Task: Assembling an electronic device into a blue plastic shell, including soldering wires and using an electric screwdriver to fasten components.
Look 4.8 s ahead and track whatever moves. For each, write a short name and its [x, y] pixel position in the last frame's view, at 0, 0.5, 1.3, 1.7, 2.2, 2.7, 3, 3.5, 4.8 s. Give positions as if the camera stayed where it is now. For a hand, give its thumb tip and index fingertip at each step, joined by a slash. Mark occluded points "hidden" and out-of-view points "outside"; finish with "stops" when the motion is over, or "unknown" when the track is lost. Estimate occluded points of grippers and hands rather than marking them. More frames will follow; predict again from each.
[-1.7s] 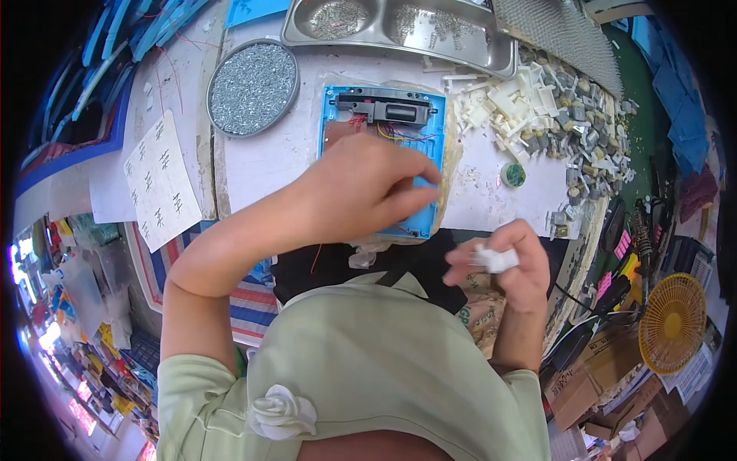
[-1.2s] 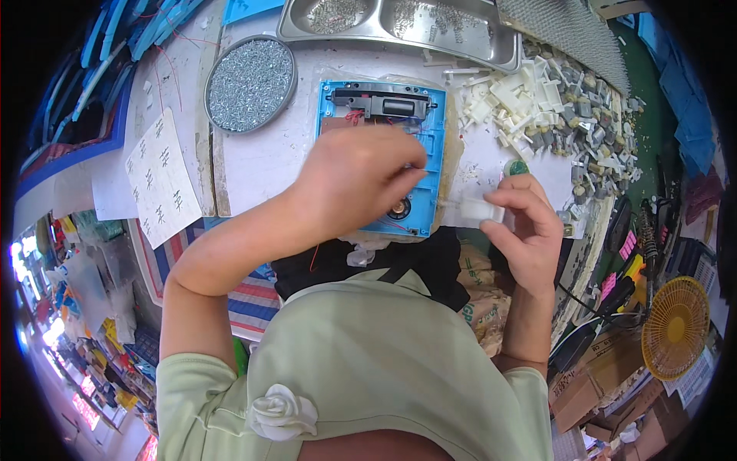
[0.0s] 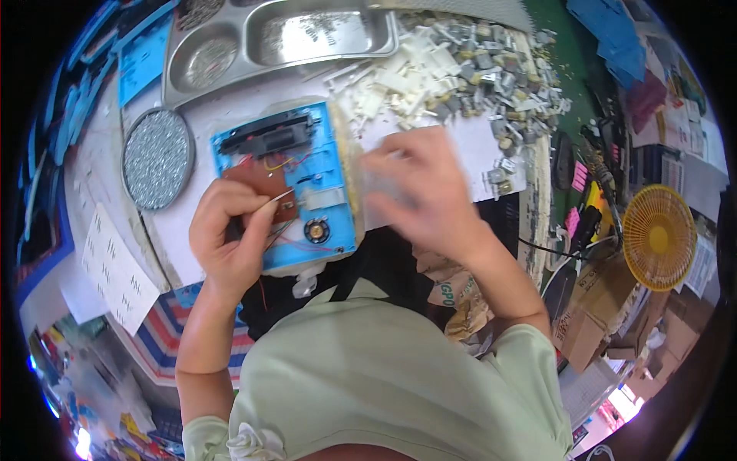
small metal motor: hidden [502, 144] [484, 148] [449, 176] [473, 167] [477, 162] [456, 142] [453, 151] [437, 150]
left hand: [268, 204]/[261, 205] [264, 221]/[266, 212] [351, 203]/[355, 192] [435, 199]/[411, 198] [379, 6]/[353, 2] [380, 6]/outside [372, 23]/[367, 16] [404, 25]/[389, 17] [337, 241]/[338, 222]
right hand: [378, 191]/[374, 170] [488, 139]/[501, 130] [469, 163]/[497, 128] [447, 194]/[469, 144] [462, 188]/[471, 144] [465, 182]/[472, 143] [452, 160]/[449, 130] [449, 171]/[449, 135] [435, 174]/[426, 137]

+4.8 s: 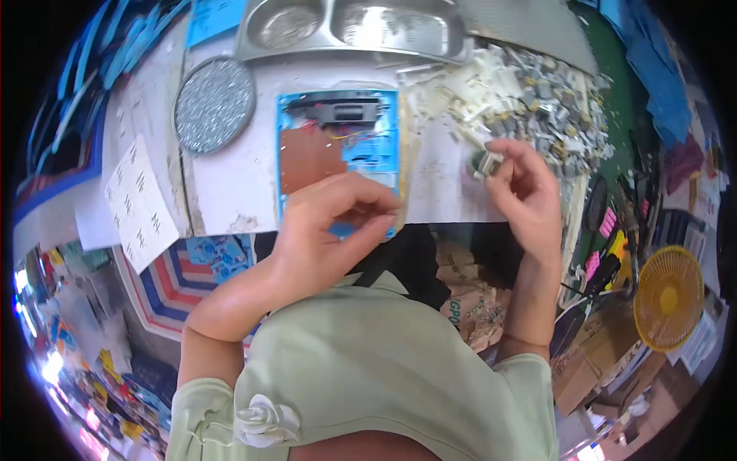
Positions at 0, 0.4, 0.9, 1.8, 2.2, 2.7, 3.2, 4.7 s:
small metal motor: [489, 163] [401, 195] [402, 201] [382, 218] [477, 164] [382, 151] stops
thin yellow wire: [336, 136] [336, 136] [336, 136] [336, 136] [331, 140] [325, 144] [322, 142] [350, 139]
thin red wire: hidden [355, 138] [355, 138] [355, 138] [339, 142] [320, 147] [326, 144] hidden
left hand: [380, 223]/[387, 205] [382, 223]/[376, 188] [378, 223]/[372, 193] [357, 224]/[348, 204] [350, 152]/[359, 121] [314, 186]/[328, 162] [322, 190]/[336, 163] [351, 142]/[355, 136]
right hand: [482, 184]/[481, 148] [404, 221]/[397, 169] [397, 223]/[404, 172] [386, 231]/[380, 211] [466, 179]/[475, 154] [395, 161]/[392, 137] [402, 148]/[394, 126] [385, 165]/[393, 152]

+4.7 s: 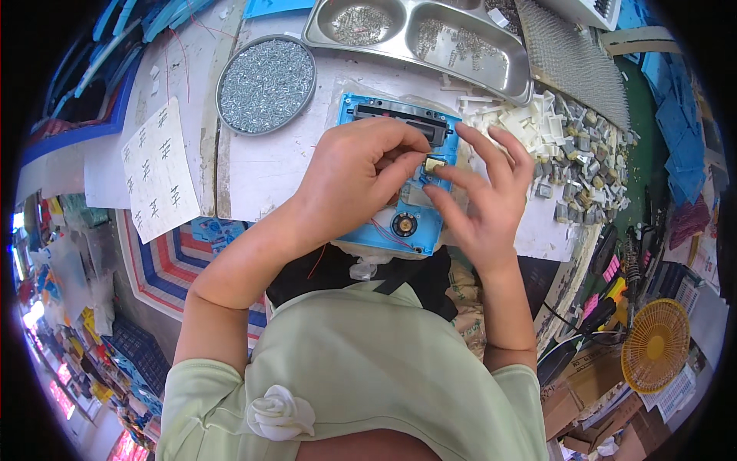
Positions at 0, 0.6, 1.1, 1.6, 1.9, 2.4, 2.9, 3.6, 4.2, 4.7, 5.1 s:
black soldering iron: [631, 288] [631, 288] [631, 288] [614, 343] [538, 255] [491, 243] [496, 242] [520, 239] [522, 241] [512, 238] [498, 230]
left hand: [412, 157]/[415, 152] [417, 164]/[418, 158] [420, 175]/[426, 167] [416, 174]/[425, 163] [416, 176]/[426, 163] [417, 177]/[427, 166] [416, 178]/[423, 168] [410, 178]/[425, 165] [411, 178]/[425, 165] [413, 169]/[426, 160] [416, 168]/[427, 159]
right hand: [435, 185]/[447, 175] [439, 173]/[451, 164] [622, 309]/[611, 303] [618, 351]/[622, 342] [505, 279]/[526, 258] [465, 260]/[486, 245] [471, 260]/[493, 244] [486, 262]/[511, 247] [487, 261]/[511, 249] [481, 257]/[503, 242] [470, 251]/[493, 234]

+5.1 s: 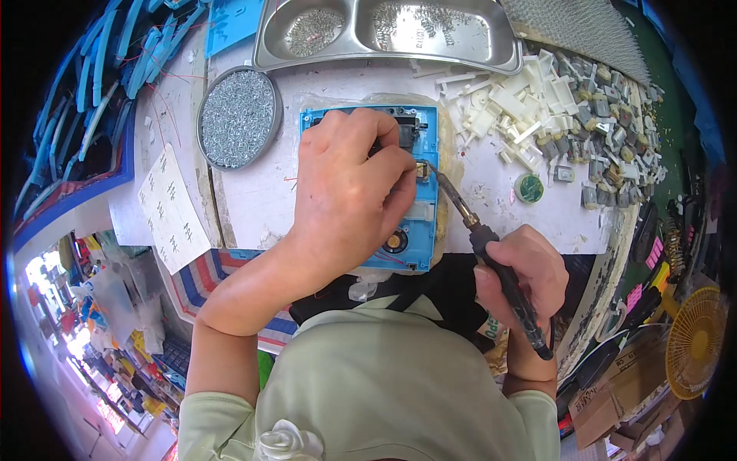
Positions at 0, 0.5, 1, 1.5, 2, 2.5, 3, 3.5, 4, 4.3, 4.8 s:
black soldering iron: [486, 244] [479, 243] [484, 245] [488, 243] [513, 234] [514, 223] [411, 108] [486, 189] [441, 235] [441, 228] [443, 225]
thin red wire: hidden hidden hidden hidden [339, 151] [349, 152] [374, 153] [370, 154] stops
left hand: [398, 175]/[404, 164] [401, 176]/[409, 167] [399, 175]/[410, 167] [400, 175]/[410, 167] [320, 174]/[324, 160] [349, 171]/[341, 160] [371, 164]/[370, 158] [366, 165]/[354, 164] [365, 162]/[352, 163] [366, 163]/[354, 158] [367, 161]/[354, 156]
right hand: [473, 263]/[493, 243] [467, 258]/[482, 244] [475, 258]/[482, 248] [477, 256]/[489, 245] [500, 249]/[520, 235] [496, 245]/[524, 223] [387, 152]/[389, 94] [459, 208]/[488, 179] [436, 240]/[434, 237] [441, 246]/[427, 231] [442, 248]/[423, 232]

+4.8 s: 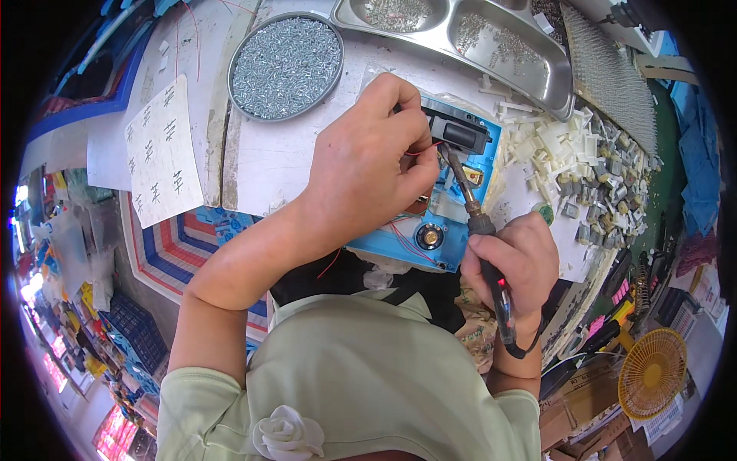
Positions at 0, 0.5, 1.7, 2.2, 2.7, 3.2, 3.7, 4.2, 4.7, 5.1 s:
black soldering iron: [484, 233] [492, 238] [489, 228] [498, 238] [505, 240] [552, 261] [550, 260] [503, 282] [495, 276] [491, 275]
left hand: [423, 154]/[415, 145] [420, 153]/[415, 145] [427, 148]/[414, 145] [427, 150]/[415, 146] [423, 150]/[415, 144] [441, 208]/[453, 199] [433, 203]/[444, 197] [419, 215]/[422, 210] [414, 217]/[418, 211] [412, 219]/[419, 212]
right hand: [466, 252]/[474, 235] [477, 241]/[487, 238] [475, 234]/[485, 227] [486, 243]/[502, 237] [490, 245]/[508, 242] [533, 266]/[561, 263] [529, 265]/[557, 262] [494, 292]/[505, 279] [490, 288]/[497, 276] [488, 286]/[494, 274]

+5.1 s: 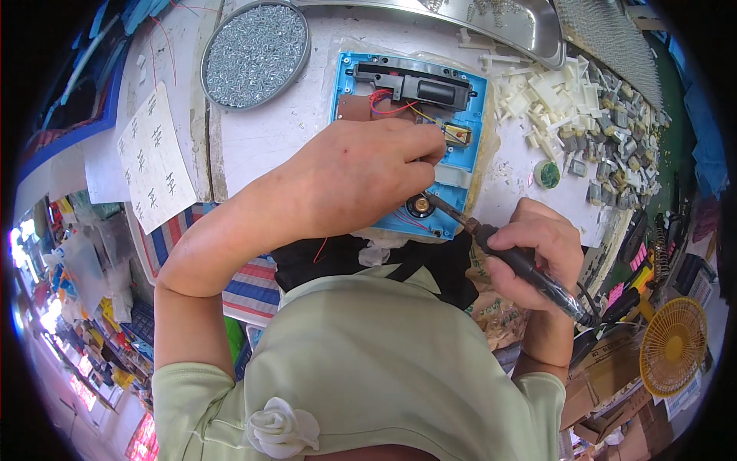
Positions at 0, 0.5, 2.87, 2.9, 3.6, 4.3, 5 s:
black soldering iron: [493, 242] [493, 241] [501, 243] [501, 243] [644, 322] [663, 290] [663, 290]
left hand: [402, 189]/[407, 180] [403, 190]/[407, 181] [409, 188]/[418, 180] [410, 187]/[418, 180] [400, 183]/[410, 173] [382, 186]/[405, 175] [396, 163]/[418, 150]
right hand: [492, 255]/[496, 241] [492, 254]/[496, 237] [491, 258]/[503, 233] [491, 257]/[503, 233] [638, 334]/[643, 324] [657, 294]/[657, 282] [462, 135]/[487, 143]

